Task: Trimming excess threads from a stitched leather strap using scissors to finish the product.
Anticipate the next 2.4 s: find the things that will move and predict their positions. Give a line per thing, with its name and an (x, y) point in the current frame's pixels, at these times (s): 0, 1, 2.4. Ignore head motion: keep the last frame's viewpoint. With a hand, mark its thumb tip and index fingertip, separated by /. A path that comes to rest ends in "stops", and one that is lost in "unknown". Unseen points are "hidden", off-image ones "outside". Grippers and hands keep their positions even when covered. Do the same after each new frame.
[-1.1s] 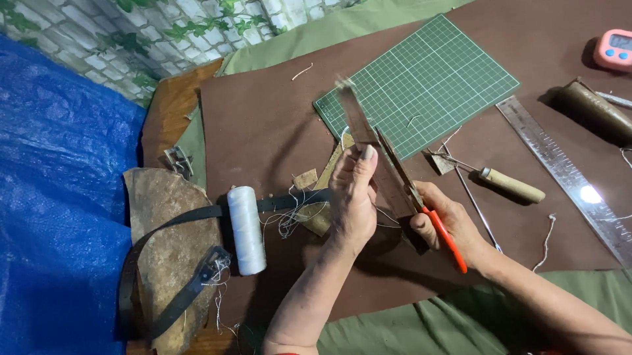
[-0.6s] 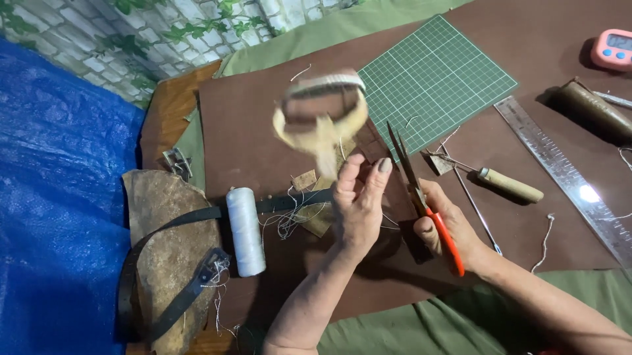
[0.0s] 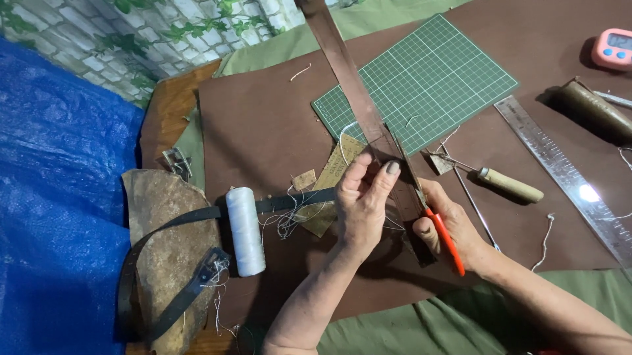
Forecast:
brown leather strap: (367, 116) (366, 115) (341, 111)
left hand: (395, 170)/(388, 159) (395, 166)/(382, 159) (372, 161)/(360, 153)
right hand: (413, 218)/(404, 173) (409, 220)/(409, 179) (410, 228)/(394, 188)

